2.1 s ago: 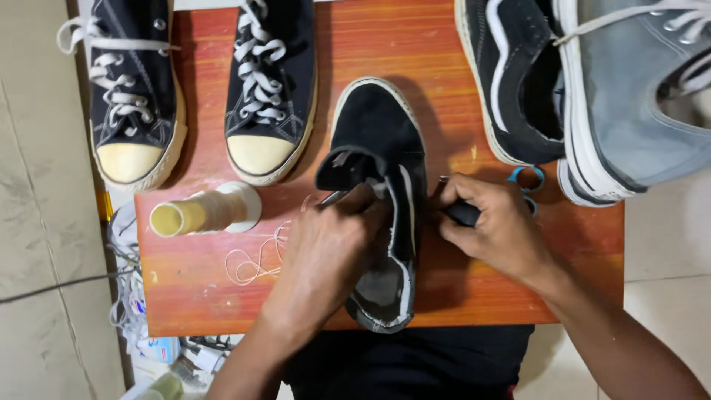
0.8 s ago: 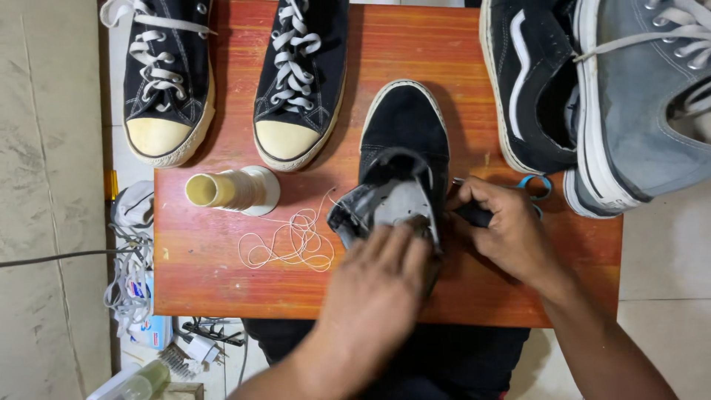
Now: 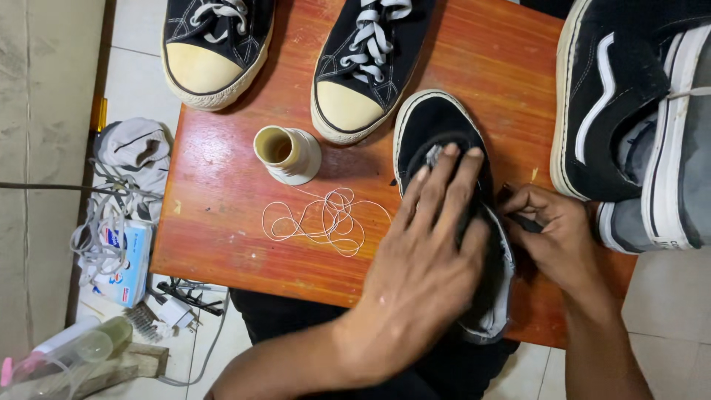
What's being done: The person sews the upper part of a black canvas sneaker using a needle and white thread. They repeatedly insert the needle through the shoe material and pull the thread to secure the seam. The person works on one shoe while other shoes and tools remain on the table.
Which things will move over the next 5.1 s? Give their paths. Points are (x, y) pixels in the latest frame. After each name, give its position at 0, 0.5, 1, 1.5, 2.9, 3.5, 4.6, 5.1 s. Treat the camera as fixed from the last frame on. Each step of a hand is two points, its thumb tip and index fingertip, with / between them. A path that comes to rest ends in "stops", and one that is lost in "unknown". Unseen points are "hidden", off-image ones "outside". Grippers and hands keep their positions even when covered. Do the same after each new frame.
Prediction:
black laceless sneaker with white stripe: (461, 211) (455, 222) (472, 222) (490, 225) (472, 222) (472, 205) (459, 200) (459, 197)
black-handled stitching needle: (524, 222) (530, 232) hidden hidden hidden (540, 241) (536, 244) (533, 243)
left hand: (479, 240)/(474, 224) (483, 199)/(473, 178) (493, 188)/(488, 151) (517, 175)/(499, 169) (503, 202)/(497, 171) (469, 226)/(464, 209) (450, 310)/(451, 291) (454, 225)/(455, 219)
right hand: (499, 224)/(502, 221) (506, 216)/(502, 201) (518, 225)/(511, 230) (541, 216)/(534, 226) (517, 230)/(518, 226) (573, 222)/(548, 214) (512, 230)/(520, 215) (509, 231)/(514, 212)

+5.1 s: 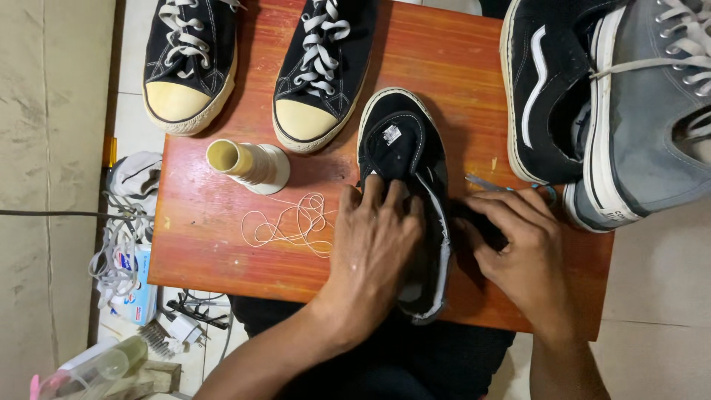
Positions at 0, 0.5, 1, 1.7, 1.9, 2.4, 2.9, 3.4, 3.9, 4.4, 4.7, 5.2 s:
black laceless sneaker with white stripe: (411, 191) (413, 194) (413, 216) (446, 220) (418, 216) (413, 217) (416, 217) (411, 218) (412, 217) (403, 218) stops
black-handled stitching needle: (483, 228) (470, 236) (464, 257) (470, 257) (472, 258) (471, 258) (461, 255) (506, 269) (490, 271) (519, 263) (527, 265) (513, 268)
loose white thread: (291, 224) (291, 224) (291, 224) (298, 222) (280, 222) (278, 224) (278, 224) (451, 250) (432, 250) (445, 251) stops
left hand: (408, 218)/(410, 213) (401, 219)/(405, 214) (384, 273)/(393, 262) (434, 261)/(426, 271) (414, 238)/(408, 240) (404, 256)/(413, 231) (412, 242)/(401, 241) (396, 254)/(394, 250) (403, 253)/(397, 249) (381, 268)/(391, 247) (367, 278)/(389, 242) (370, 273)/(382, 250)
right hand: (461, 218)/(462, 200) (474, 259)/(462, 225) (463, 272)/(465, 248) (457, 243)/(471, 255) (459, 246)/(474, 258) (456, 246)/(475, 260) (460, 253)/(469, 258) (482, 259)/(512, 270) (471, 263)/(474, 244) (498, 257)/(494, 270) (500, 274)/(492, 265) (490, 257)/(490, 260)

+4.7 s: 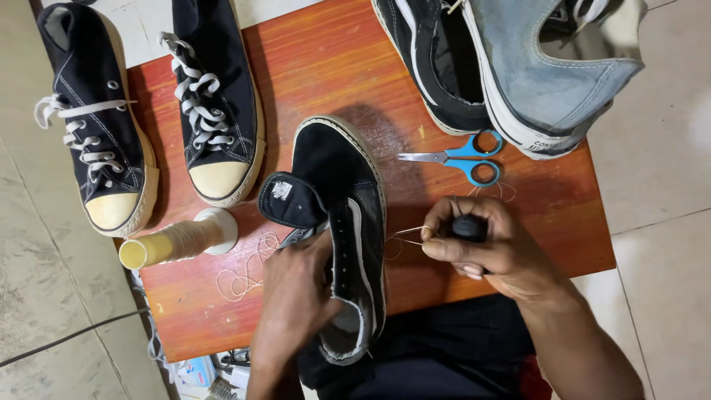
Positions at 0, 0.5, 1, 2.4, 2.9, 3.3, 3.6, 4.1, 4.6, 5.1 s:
black laceless sneaker with white stripe: (344, 224) (346, 226) (348, 226) (342, 226) (342, 225) (340, 227) (341, 226) (344, 225) (342, 224) (305, 229)
black-handled stitching needle: (465, 228) (462, 232) (435, 251) (481, 234) (454, 286) (507, 309) (478, 254) (444, 240) (484, 218) (526, 245)
loose white thread: (409, 234) (413, 233) (402, 245) (408, 236) (433, 219) (423, 251) (416, 236) (402, 231) (409, 227) (408, 236)
left hand: (333, 292)/(342, 250) (335, 286)/(339, 260) (347, 271)/(341, 261) (339, 276)/(334, 268) (341, 269)/(339, 263) (343, 272)/(340, 263) (341, 273)/(339, 264) (341, 272)/(343, 261) (348, 259)/(348, 241) (295, 244)/(299, 233)
right hand: (436, 250)/(433, 241) (436, 230)/(434, 234) (431, 260)/(443, 255) (435, 244)/(431, 235) (438, 286)/(436, 292) (481, 322)/(464, 339) (448, 246)/(445, 252) (422, 234)/(403, 217) (446, 219)/(456, 234) (493, 247)/(495, 261)

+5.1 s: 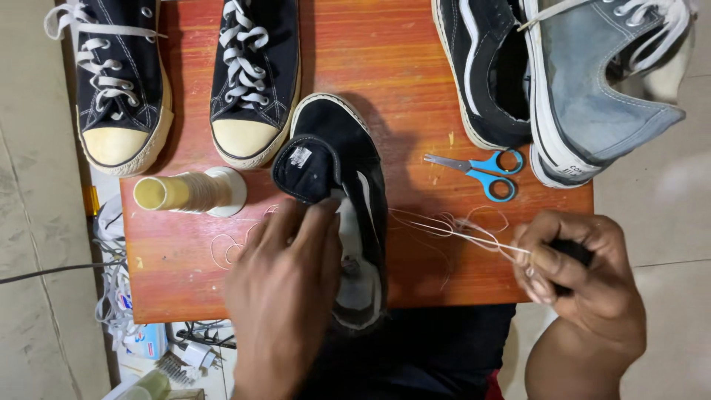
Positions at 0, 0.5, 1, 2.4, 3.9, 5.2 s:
black-handled stitching needle: (567, 258) (583, 278) (542, 283) (518, 264) (479, 230) (483, 243)
loose white thread: (461, 230) (484, 228) (442, 254) (444, 265) (435, 227) (435, 217)
left hand: (336, 219)/(339, 209) (458, 313)/(448, 298) (428, 308)/(430, 297) (422, 305)/(427, 283) (334, 253)/(347, 230) (342, 245)/(351, 225)
right hand: (537, 255)/(528, 270) (580, 246)/(562, 254) (482, 270)/(480, 230) (471, 237)/(470, 240) (449, 230)/(454, 246) (456, 214)/(447, 229)

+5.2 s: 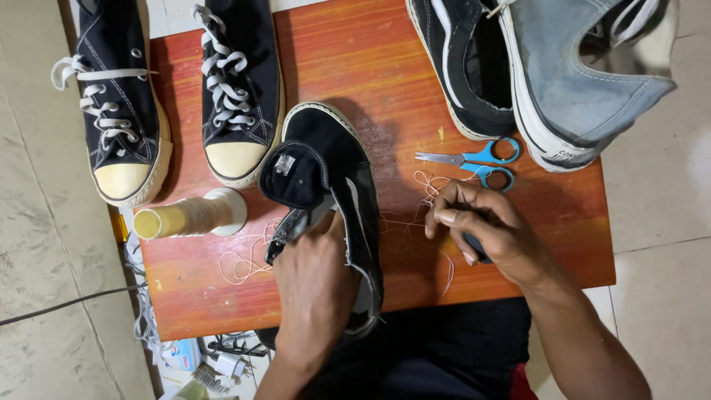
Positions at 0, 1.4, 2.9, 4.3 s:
black laceless sneaker with white stripe: (339, 209) (340, 221) (353, 220) (357, 213)
black-handled stitching needle: (473, 240) (481, 227) (480, 222) (492, 235)
loose white thread: (424, 217) (416, 222) (429, 217) (450, 219)
left hand: (336, 252)/(344, 232) (335, 267)/(308, 267) (330, 240)/(324, 255) (350, 249)/(353, 239)
right hand: (442, 213)/(436, 228) (456, 212)/(461, 229) (454, 217)/(452, 230) (475, 217)/(451, 203)

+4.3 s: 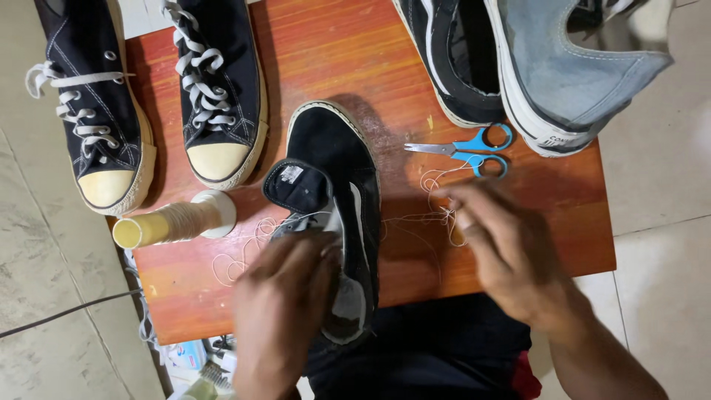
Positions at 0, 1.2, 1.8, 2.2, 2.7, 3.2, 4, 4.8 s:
black laceless sneaker with white stripe: (339, 211) (320, 222) (321, 222) (330, 215) (339, 210) (330, 211) (281, 227) (336, 204)
black-handled stitching needle: (480, 228) (414, 240) (415, 237) (419, 228) (417, 219) stops
loose white thread: (433, 214) (428, 182) (428, 182) (428, 182) (428, 182) (428, 182) (190, 277) (237, 262)
left hand: (333, 249)/(337, 239) (315, 252)/(297, 265) (320, 252)/(312, 264) (334, 257)/(351, 239) (341, 252)/(346, 236) (340, 254)/(339, 237) (313, 328)/(310, 323) (340, 241)/(345, 225)
right hand: (462, 210)/(437, 196) (381, 244)/(377, 231) (383, 240)/(377, 230) (393, 230)/(392, 223) (399, 224)/(399, 218) (401, 224)/(404, 217) (395, 220)/(401, 221) (392, 223)/(392, 221)

